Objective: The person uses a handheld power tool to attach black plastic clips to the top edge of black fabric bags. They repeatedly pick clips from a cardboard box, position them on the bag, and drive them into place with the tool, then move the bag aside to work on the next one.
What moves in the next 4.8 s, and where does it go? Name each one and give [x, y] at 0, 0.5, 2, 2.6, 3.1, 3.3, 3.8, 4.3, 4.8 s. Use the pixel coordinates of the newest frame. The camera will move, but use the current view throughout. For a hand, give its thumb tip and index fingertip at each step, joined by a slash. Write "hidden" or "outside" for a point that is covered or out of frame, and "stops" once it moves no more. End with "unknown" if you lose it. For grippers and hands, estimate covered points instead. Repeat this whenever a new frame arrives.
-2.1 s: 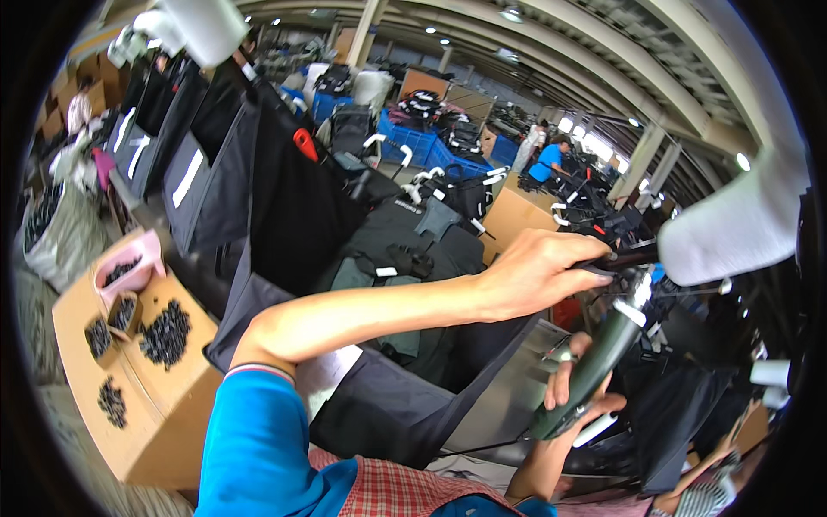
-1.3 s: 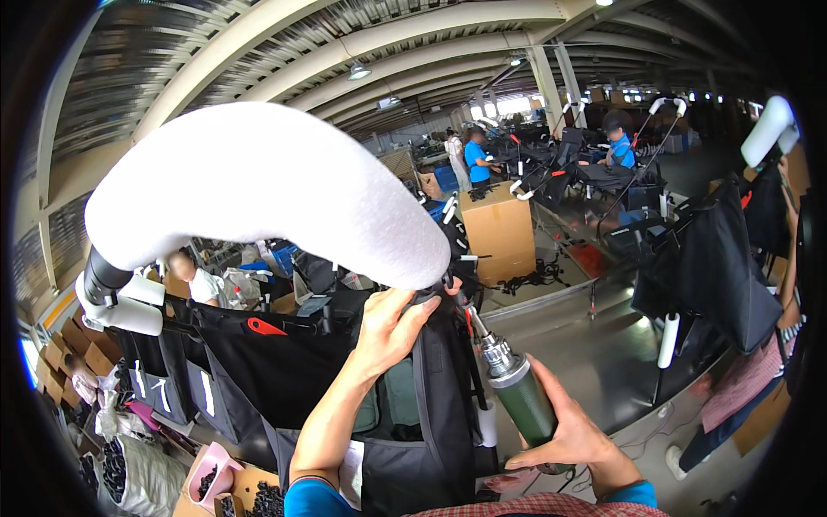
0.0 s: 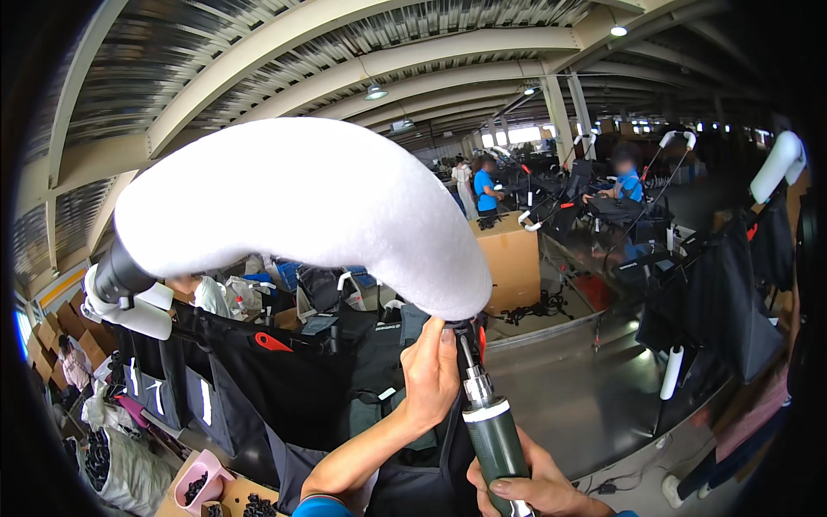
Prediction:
green electric screwdriver: [496, 446] [502, 442] [456, 481] outside [495, 514] [496, 511] [515, 488] [491, 327] [505, 310]
black fabric stroller seat with frame: [362, 407] [359, 416] [374, 420] stops
small black plastic clip: hidden hidden hidden [394, 445] [414, 449] [419, 448] [487, 418] hidden hidden
left hand: [441, 328]/[456, 313] [443, 332]/[446, 310] outside [375, 440]/[384, 439] [402, 443]/[407, 445] [410, 439]/[412, 442] [471, 432]/[479, 405] [472, 381]/[451, 344] [457, 341]/[451, 322]
right hand: [499, 489]/[481, 422] [505, 494]/[496, 413] outside/[462, 445] outside/[465, 487] outside/[476, 484] outside/[486, 474] outside/[522, 446] [459, 350]/[517, 296] [486, 328]/[499, 276]

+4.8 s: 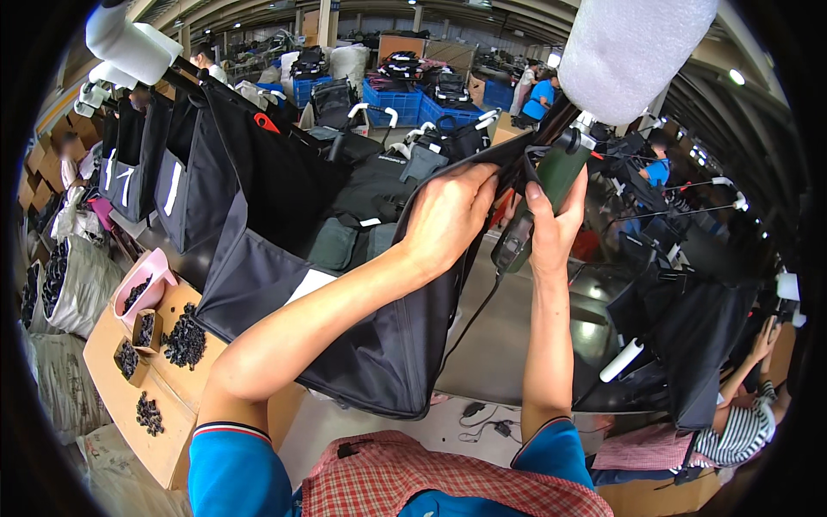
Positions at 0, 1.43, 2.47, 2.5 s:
green electric screwdriver: [553, 181] [544, 187] [503, 319] [502, 318]
left hand: [487, 186]/[488, 164] [490, 189]/[486, 180] [499, 180]/[510, 163] [498, 181]/[510, 163]
right hand: [528, 186]/[559, 146] [518, 182]/[562, 145] [476, 372]/[507, 280] [474, 369]/[507, 278]

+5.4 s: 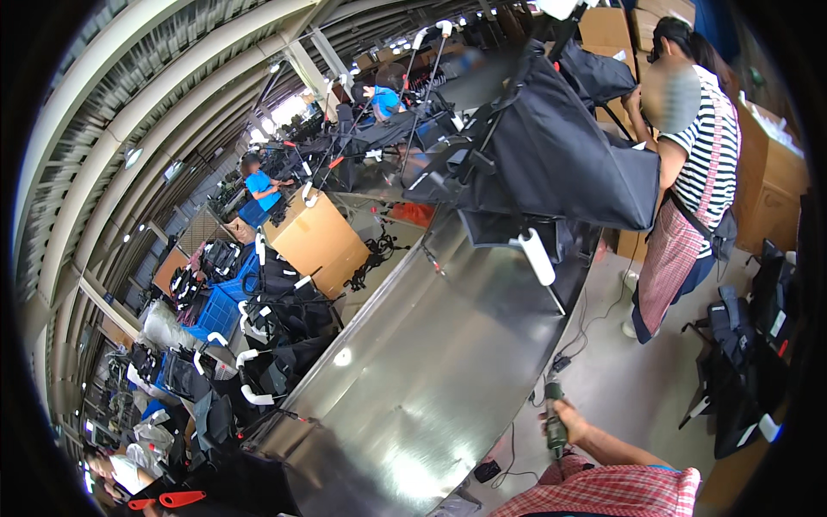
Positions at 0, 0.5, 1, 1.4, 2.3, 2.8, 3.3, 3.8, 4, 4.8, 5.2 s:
green electric screwdriver: [556, 417] [586, 401] [581, 405] [569, 482] outside outside outside outside outside outside outside
black fabric stroller seat with frame: [549, 155] [552, 160] [504, 272] [370, 472] outside stops
left hand: [170, 516]/[154, 504] [497, 123]/[476, 121] [334, 233]/[338, 229] [210, 476]/[211, 466] outside outside outside outside outside outside outside
right hand: [544, 406]/[540, 406] [584, 389]/[580, 390] [580, 393]/[576, 392] [550, 448]/[546, 440] outside outside outside outside outside outside outside

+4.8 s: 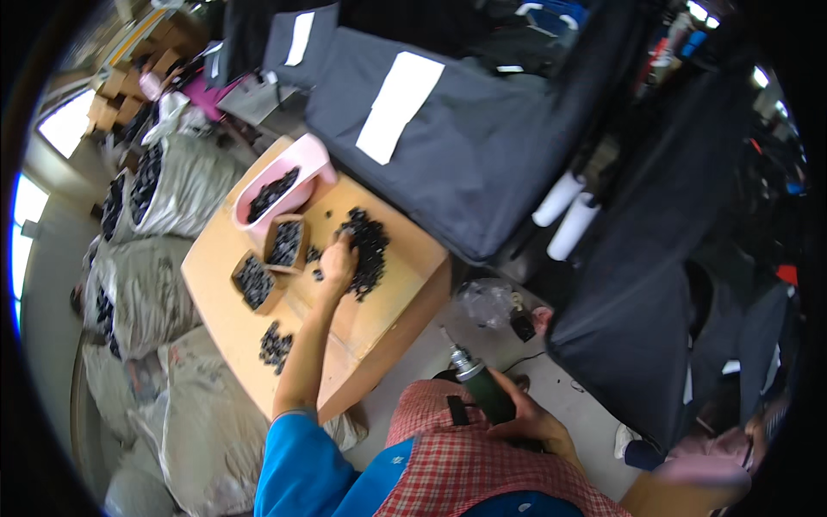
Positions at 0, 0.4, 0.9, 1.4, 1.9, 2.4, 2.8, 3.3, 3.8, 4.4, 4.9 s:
green electric screwdriver: [487, 392] [479, 394] [523, 452] [546, 471] [550, 466] [551, 457] [568, 448] [606, 447] [689, 450] [715, 423] [715, 400]
black fabric stroller seat with frame: [672, 284] [672, 284] [672, 284] [672, 284] [672, 284] [672, 284] [672, 284] [672, 284] [658, 240] [671, 258] [592, 214]
small black plastic clip: hidden hidden hidden hidden hidden [505, 340] [550, 348] [654, 350] [729, 384] [745, 355] [750, 326]
left hand: [353, 249]/[347, 241] [331, 244]/[325, 245] [307, 237]/[306, 241] [314, 256]/[313, 261] [307, 254]/[313, 261] [492, 341]/[486, 336] [534, 356]/[533, 352] [651, 400]/[685, 370] [749, 295]/[747, 257] [744, 307]/[737, 257] [608, 110]/[609, 94]
right hand: [483, 437]/[486, 372] [478, 438]/[467, 367] [526, 495]/[506, 421] [559, 512]/[530, 441] [561, 511]/[532, 436] [562, 509]/[534, 423] [569, 506]/[553, 415] [580, 509]/[610, 393] [651, 499]/[696, 422] [690, 469]/[720, 393] [691, 445]/[721, 369]

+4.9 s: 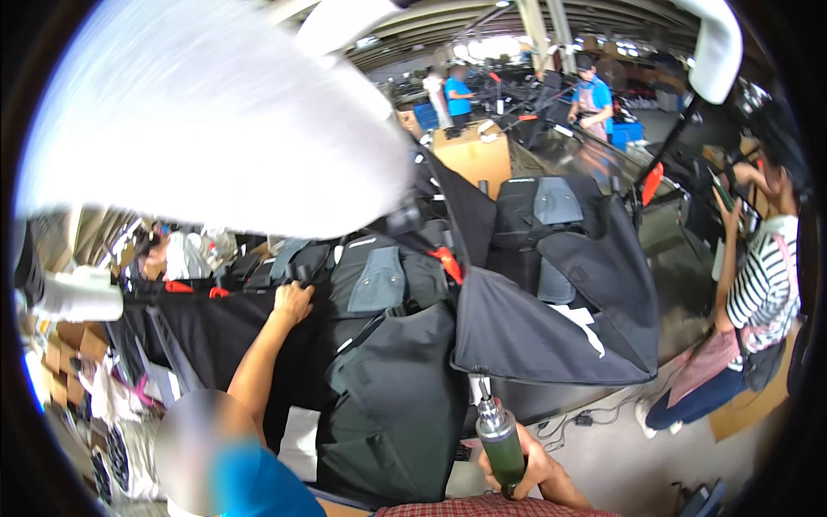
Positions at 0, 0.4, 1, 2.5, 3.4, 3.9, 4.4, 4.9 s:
green electric screwdriver: [501, 448] [484, 420] [543, 459] [514, 503] [508, 444] [496, 443] [502, 432] [466, 329]
black fabric stroller seat with frame: [355, 375] [323, 381] [348, 382] [333, 382] [324, 383] [328, 377] [306, 377] [286, 401]
black fabric stroller seat with frame: [556, 284] [556, 284] [579, 283] [606, 291] stops
small black plastic clip: [482, 358] [470, 339] [523, 392] [522, 427] [510, 336] [499, 332] [505, 317] [437, 185]
left hand: [300, 306]/[298, 292] [288, 300]/[290, 295] [519, 375]/[499, 348] [453, 437]/[453, 433] [291, 338]/[281, 350] [285, 328]/[284, 321] [312, 243]/[318, 238] [406, 222]/[414, 214]
right hand: [507, 502]/[477, 423] [484, 478]/[478, 387] outside/[519, 446] outside/[492, 482] [512, 504]/[476, 441] [501, 499]/[465, 420] [490, 500]/[478, 400] [473, 359]/[472, 286]

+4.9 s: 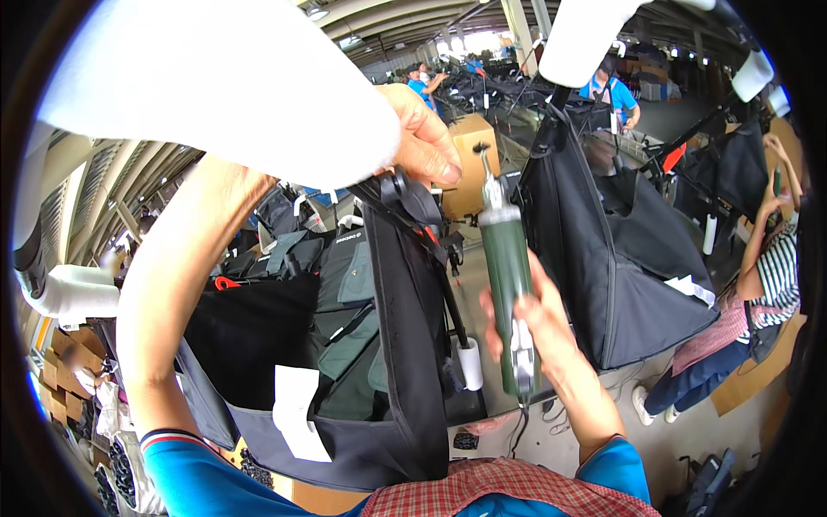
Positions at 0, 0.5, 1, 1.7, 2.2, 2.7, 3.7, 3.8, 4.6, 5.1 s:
green electric screwdriver: [508, 278] [472, 217] [459, 243] [518, 350] [486, 350] [463, 381] [403, 454] [400, 451] [387, 464] [384, 438]
black fabric stroller seat with frame: [329, 355] [331, 337] [321, 351] [322, 340] [323, 340] [309, 342] [331, 362] [331, 363] [400, 341] [422, 333]
small black plastic clip: [481, 147] [458, 54] [434, 68] [468, 219] [419, 221] hidden hidden hidden hidden hidden
left hand: [459, 173]/[461, 171] [364, 128]/[375, 122] [424, 228]/[412, 185] [408, 227]/[416, 195] [399, 226]/[398, 185] [405, 218]/[407, 187] [363, 489]/[370, 471] [360, 492]/[367, 477] [433, 276]/[443, 259] [464, 281]/[459, 266]
right hand: [519, 299]/[508, 243] [496, 235]/[457, 175] [499, 288]/[442, 205] [491, 417]/[520, 298] [453, 421]/[498, 294] [452, 443]/[454, 349] outside/[356, 460] outside/[360, 456] [428, 509]/[376, 487] [395, 464]/[371, 452]

